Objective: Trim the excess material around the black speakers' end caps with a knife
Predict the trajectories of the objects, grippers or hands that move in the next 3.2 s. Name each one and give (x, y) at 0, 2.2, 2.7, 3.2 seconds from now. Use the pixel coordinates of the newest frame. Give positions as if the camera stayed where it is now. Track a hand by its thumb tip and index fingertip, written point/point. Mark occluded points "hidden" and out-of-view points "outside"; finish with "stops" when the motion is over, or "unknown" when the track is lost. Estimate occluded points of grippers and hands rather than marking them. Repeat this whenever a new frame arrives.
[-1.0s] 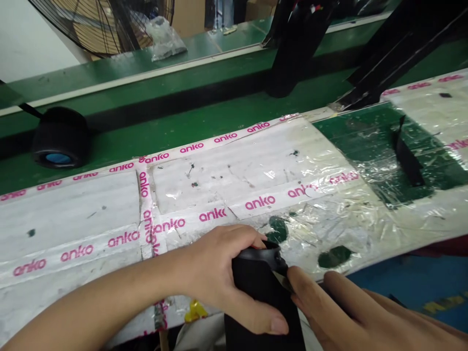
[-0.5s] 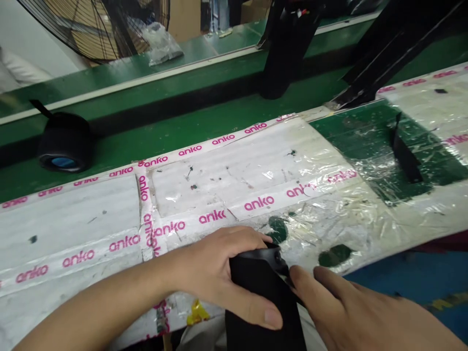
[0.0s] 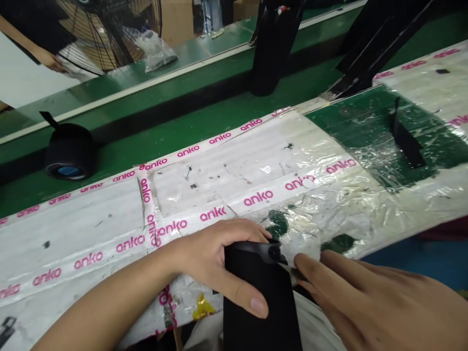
black cylindrical speaker: (260, 295) (250, 344) (245, 333) (246, 325)
blue utility knife: (298, 279) (328, 315) (308, 307) (291, 300)
left hand: (263, 335)/(264, 266) (288, 270)/(255, 281) (276, 275)/(238, 279) (273, 272)/(246, 277)
right hand: (289, 287)/(279, 266) (306, 309)/(292, 278) unknown

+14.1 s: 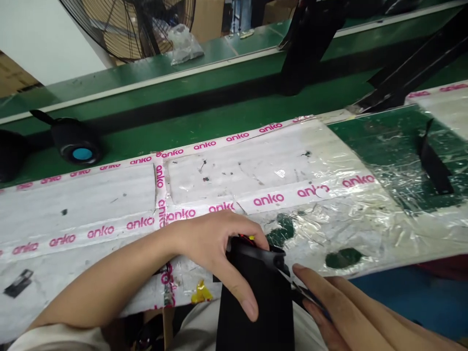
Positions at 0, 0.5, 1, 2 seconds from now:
blue utility knife: hidden hidden (304, 269) (286, 286)
left hand: (242, 330)/(259, 263) (253, 331)/(259, 267) (253, 326)/(263, 268) (247, 326)/(259, 267)

